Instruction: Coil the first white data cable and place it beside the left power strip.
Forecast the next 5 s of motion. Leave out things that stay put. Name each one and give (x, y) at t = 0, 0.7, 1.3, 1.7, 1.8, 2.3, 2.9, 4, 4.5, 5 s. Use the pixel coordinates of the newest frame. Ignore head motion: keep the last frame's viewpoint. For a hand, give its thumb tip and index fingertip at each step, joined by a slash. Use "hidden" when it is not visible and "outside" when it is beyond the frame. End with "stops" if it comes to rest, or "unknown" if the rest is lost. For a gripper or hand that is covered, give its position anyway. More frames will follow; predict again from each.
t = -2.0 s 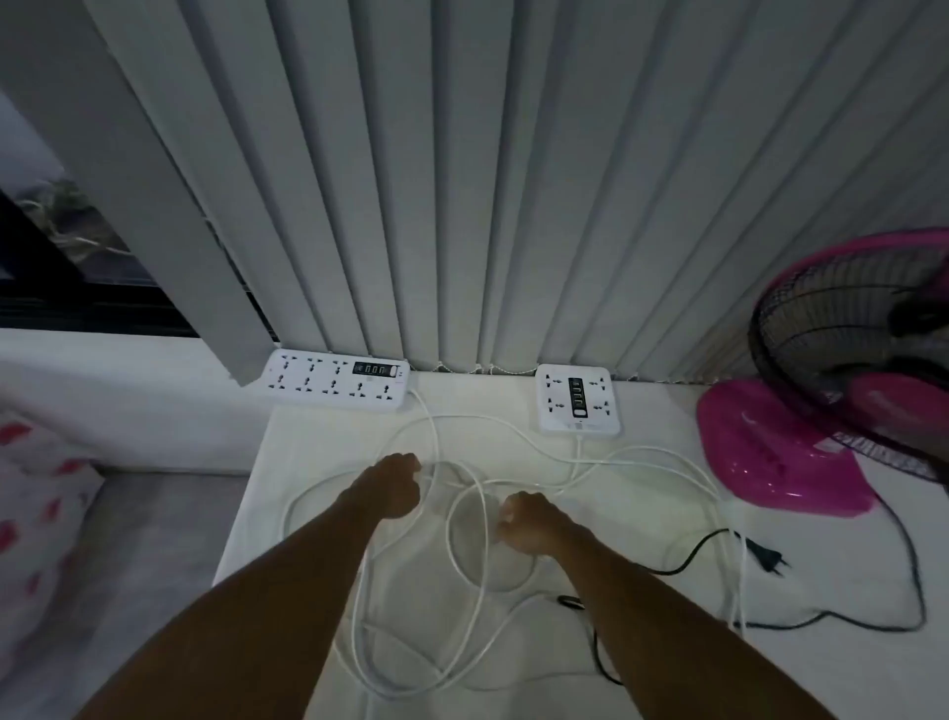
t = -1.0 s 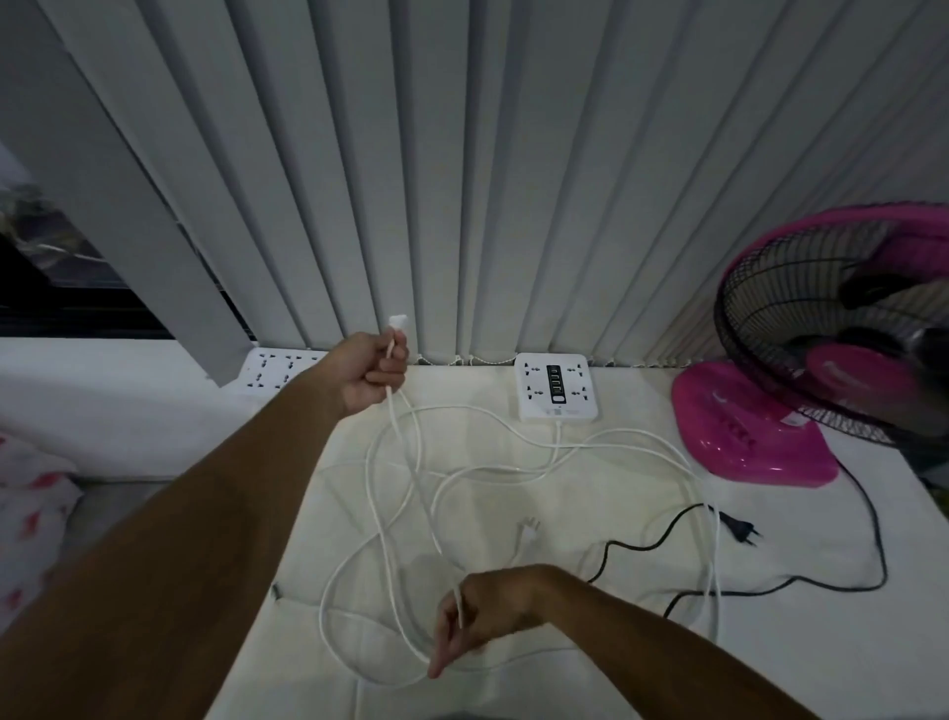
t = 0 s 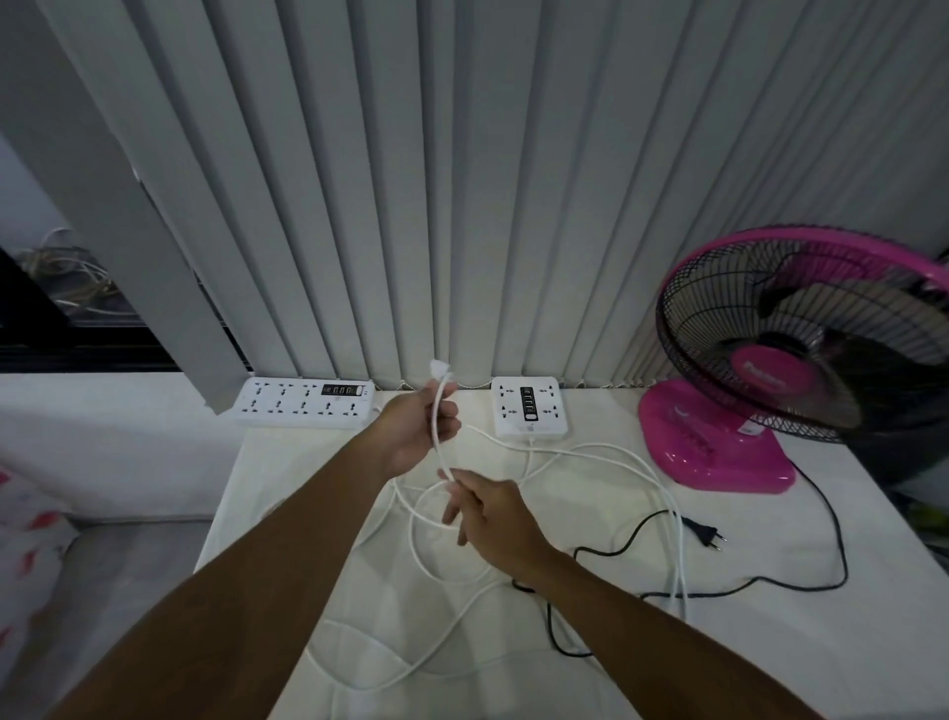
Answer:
white power strip cable: (440, 453) (437, 381) (451, 382) (448, 383) (450, 386) (467, 380) (450, 369) (469, 379) (454, 351) (457, 422)
left hand: (438, 383)/(458, 394) (425, 308)/(418, 308) (425, 338)/(437, 367) (430, 324)/(458, 340) (436, 333)/(464, 347) (461, 344)/(486, 351) (442, 297)/(446, 316) (459, 344)/(484, 351) (419, 307)/(427, 316) (463, 364)/(467, 398)
right hand: (456, 479)/(436, 476) (465, 522)/(457, 532) (513, 357)/(495, 361) (463, 452)/(446, 433) (462, 455)/(441, 453) (471, 424)/(453, 452) (540, 463)/(528, 465) (483, 420)/(479, 442) (567, 492)/(562, 496) (588, 400)/(582, 414)

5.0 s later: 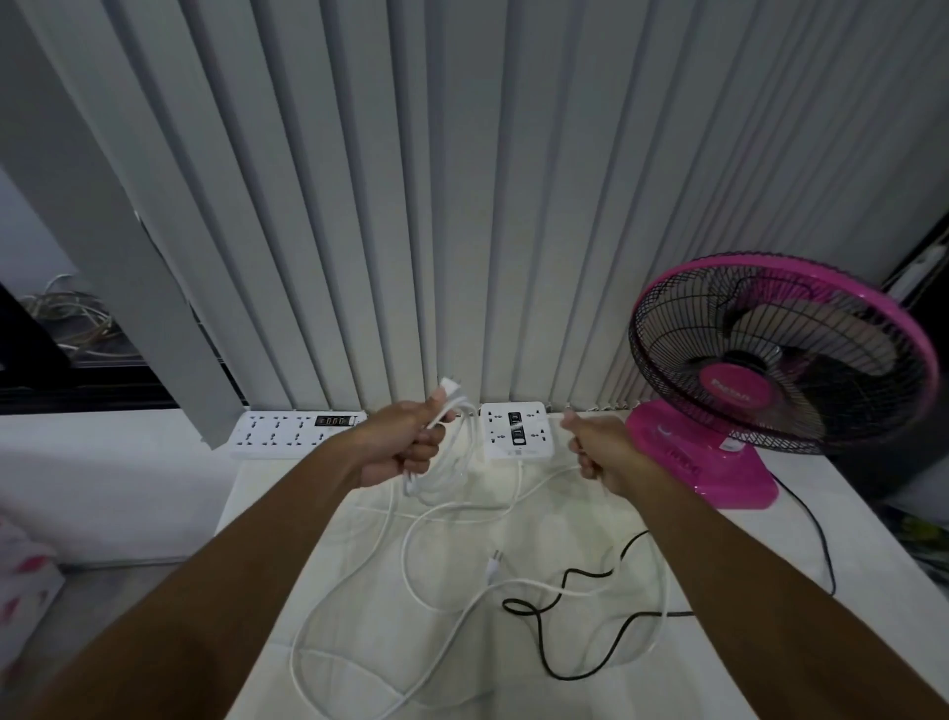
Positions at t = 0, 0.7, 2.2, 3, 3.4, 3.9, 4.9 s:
white power strip cable: (442, 445) (436, 435) (422, 427) (428, 407) (416, 379) (388, 385) (438, 452)
left hand: (444, 389)/(449, 421) (429, 392)/(448, 398) (417, 388)/(447, 410) (421, 372)/(436, 381) (388, 321)/(398, 326) (374, 342)/(377, 361) (438, 415)/(459, 424)
right hand: (566, 420)/(562, 434) (456, 491)/(455, 495) (452, 437)/(434, 428) (459, 464)/(451, 496) (439, 505)/(444, 528) (488, 475)/(483, 489) (452, 449)/(451, 427)

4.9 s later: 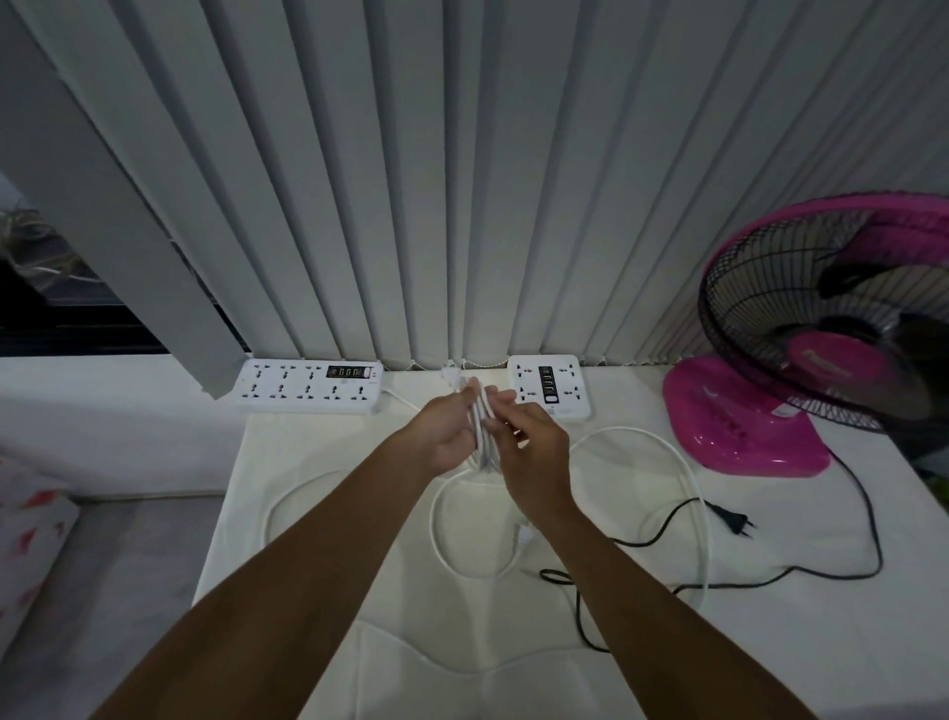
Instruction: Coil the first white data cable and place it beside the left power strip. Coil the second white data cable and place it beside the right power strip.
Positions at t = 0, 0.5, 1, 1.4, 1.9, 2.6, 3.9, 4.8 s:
white power strip cable: (480, 428) (536, 366) (475, 318) (450, 301) (423, 323) (420, 318) (480, 396) (480, 396)
white power strip cable: (434, 512) (434, 512) (434, 512) (434, 512) (434, 512) (434, 512) (475, 474) (488, 494)
left hand: (476, 380)/(499, 391) (469, 374)/(498, 376) (485, 350)/(473, 348) (442, 341)/(445, 361) (405, 391)/(421, 401) (429, 413)/(422, 384) (504, 572)/(495, 560) (478, 358)/(483, 369)
right hand: (493, 421)/(492, 396) (514, 417)/(510, 406) (499, 364)/(489, 359) (476, 375)/(475, 362) (469, 384)/(461, 359) (434, 425)/(466, 374) (538, 540)/(524, 525) (558, 455)/(545, 447)

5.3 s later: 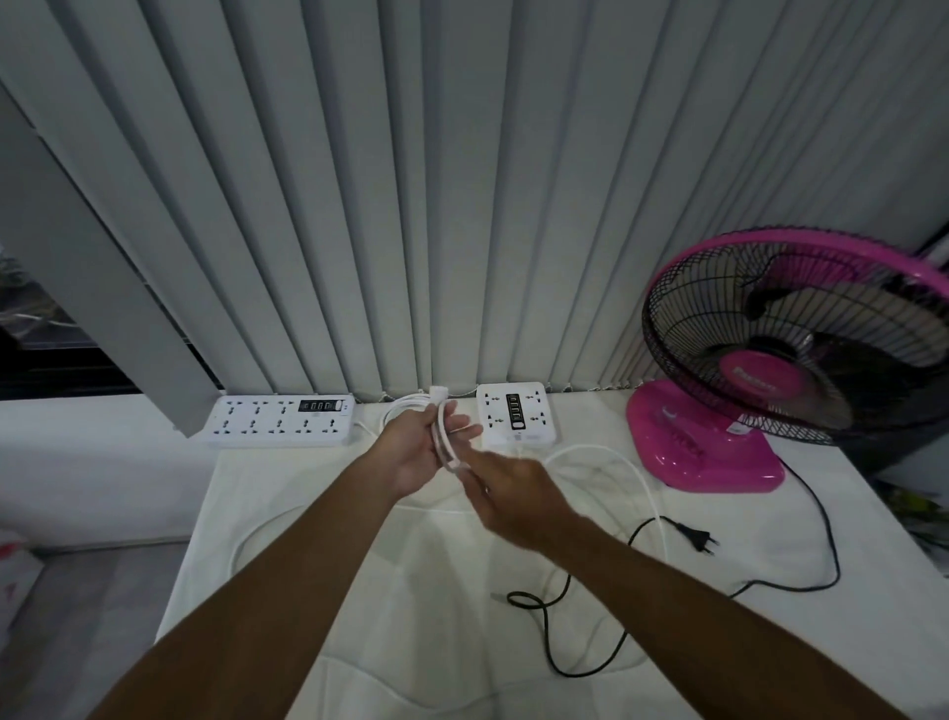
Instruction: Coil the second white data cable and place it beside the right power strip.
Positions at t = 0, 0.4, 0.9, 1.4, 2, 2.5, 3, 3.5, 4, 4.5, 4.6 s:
white power strip cable: (445, 438) (462, 432) (471, 426) (456, 440) (434, 434) (450, 411) (456, 411) (440, 415) (456, 421) (462, 385) (456, 400)
left hand: (440, 408)/(464, 410) (454, 405)/(486, 416) (462, 394)/(485, 404) (446, 402)/(451, 420) (428, 396)/(452, 401) (425, 369)/(431, 374) (436, 367)/(428, 392) (419, 376)/(450, 394) (447, 385)/(468, 396) (439, 335)/(443, 348) (444, 346)/(447, 365)
right hand: (464, 474)/(455, 444) (468, 460)/(472, 472) (482, 479)/(485, 489) (561, 456)/(563, 470) (470, 485)/(463, 492) (503, 508)/(496, 528) (526, 454)/(525, 470) (454, 446)/(434, 438) (455, 480)/(450, 510) (482, 509)/(467, 522) (494, 484)/(481, 495)

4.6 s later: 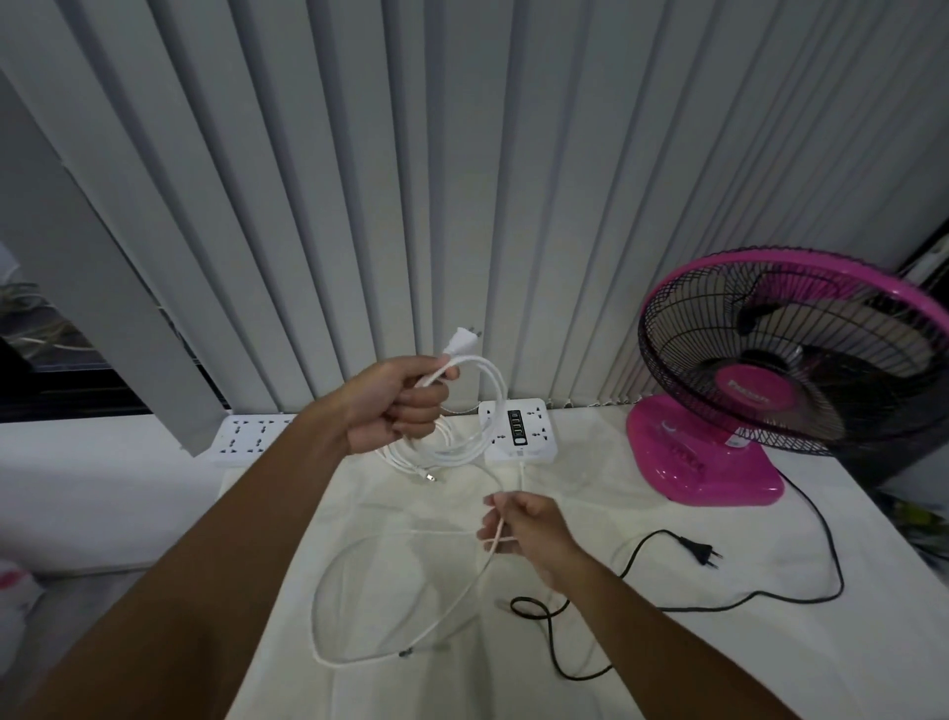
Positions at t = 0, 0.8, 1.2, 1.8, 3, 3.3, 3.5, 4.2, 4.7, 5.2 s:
white power strip cable: (460, 416) (444, 454) (438, 418) (437, 460) (491, 474) (539, 468) (581, 442) (614, 449) (599, 443) (594, 435)
left hand: (449, 363)/(453, 381) (434, 415)/(459, 427) (406, 378)/(415, 379) (430, 416)/(438, 430) (466, 427)/(467, 429) (514, 432)/(520, 433) (551, 416)/(569, 453) (595, 402)/(584, 436) (550, 414)/(580, 440) (554, 421)/(572, 432)
right hand: (497, 498)/(485, 510) (463, 495)/(442, 489) (472, 501)/(457, 518) (528, 473)/(538, 502) (481, 508)/(516, 470) (558, 486)/(568, 479) (604, 455)/(611, 456) (613, 447)/(618, 454) (606, 459)/(611, 455) (610, 447)/(612, 435)

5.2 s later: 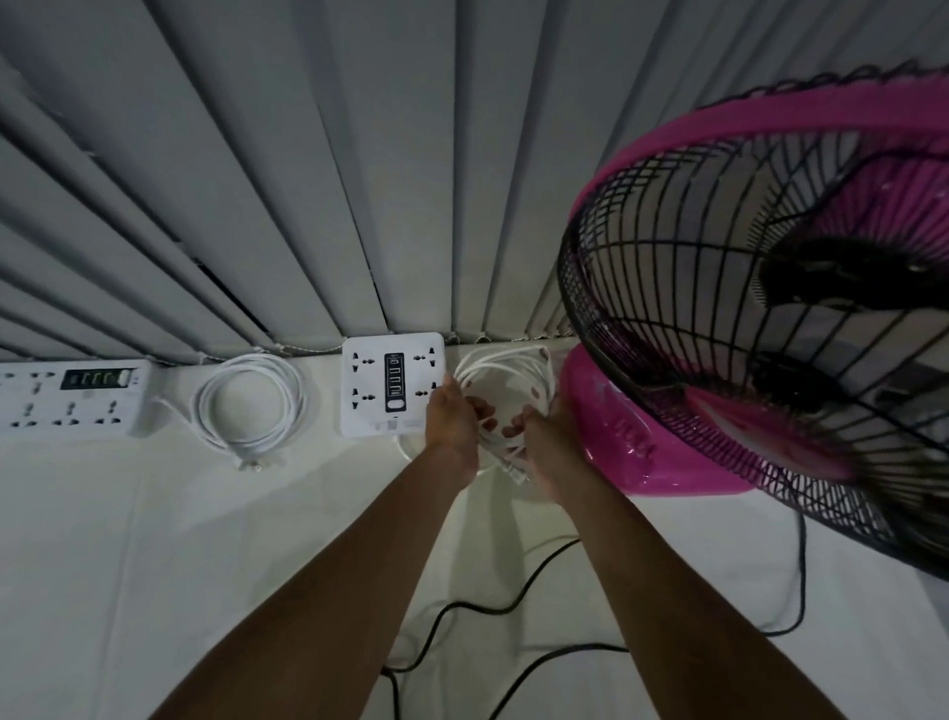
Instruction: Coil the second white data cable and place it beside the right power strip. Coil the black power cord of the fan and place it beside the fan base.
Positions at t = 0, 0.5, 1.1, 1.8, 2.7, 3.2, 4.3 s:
white power strip cable: (504, 398) (502, 392) (491, 381) (497, 388) stops
black fan power cord: (556, 653) (556, 653) (556, 653) (556, 653) (593, 578) (519, 591) (537, 603)
left hand: (444, 377)/(476, 389) (443, 395)/(458, 372) (413, 447)/(407, 405) (445, 532)/(448, 481) (575, 534)/(603, 546) (567, 556)/(600, 576) (535, 555)/(567, 573)
right hand: (527, 415)/(536, 391) (525, 397)/(540, 383) (469, 417)/(539, 371) (590, 546)/(585, 501) (612, 659)/(621, 608) (563, 571)/(545, 553) (563, 576)/(546, 578)

